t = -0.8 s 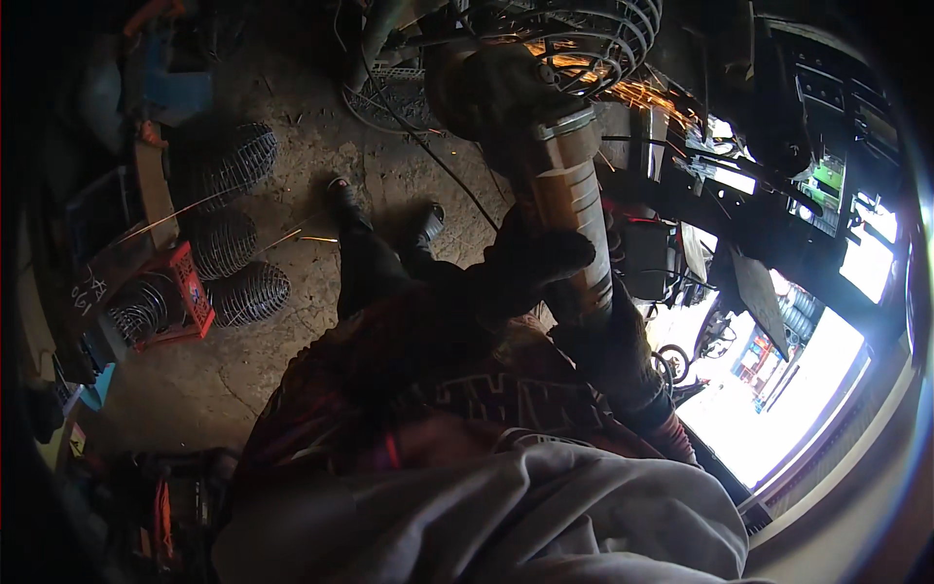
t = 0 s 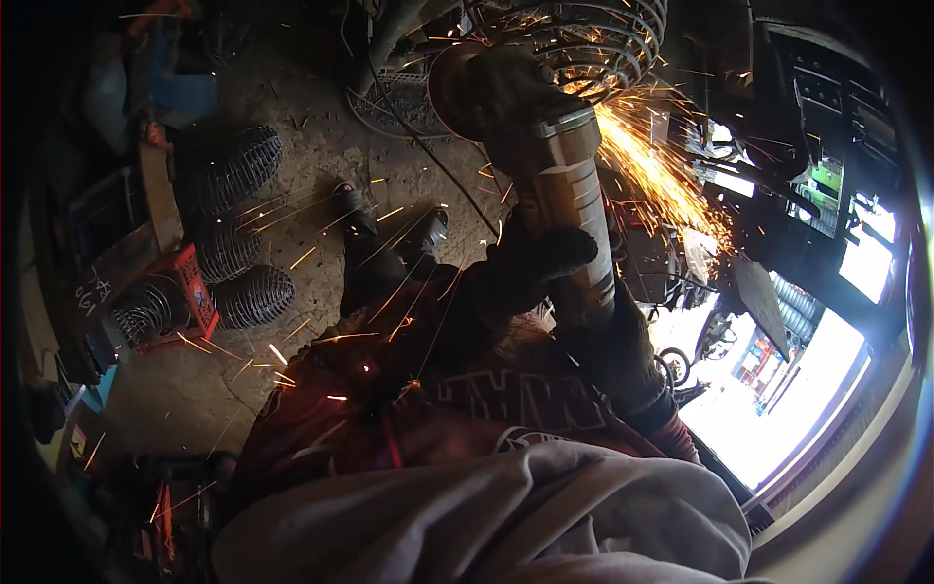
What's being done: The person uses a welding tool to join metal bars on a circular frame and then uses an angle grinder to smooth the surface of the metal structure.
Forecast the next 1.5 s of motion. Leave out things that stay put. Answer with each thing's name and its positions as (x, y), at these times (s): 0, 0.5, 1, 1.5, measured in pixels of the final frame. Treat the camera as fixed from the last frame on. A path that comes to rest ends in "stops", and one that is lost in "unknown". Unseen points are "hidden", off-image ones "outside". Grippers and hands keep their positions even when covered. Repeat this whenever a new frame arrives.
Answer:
angle grinder: (556, 171) (560, 163) (546, 155) (543, 153)

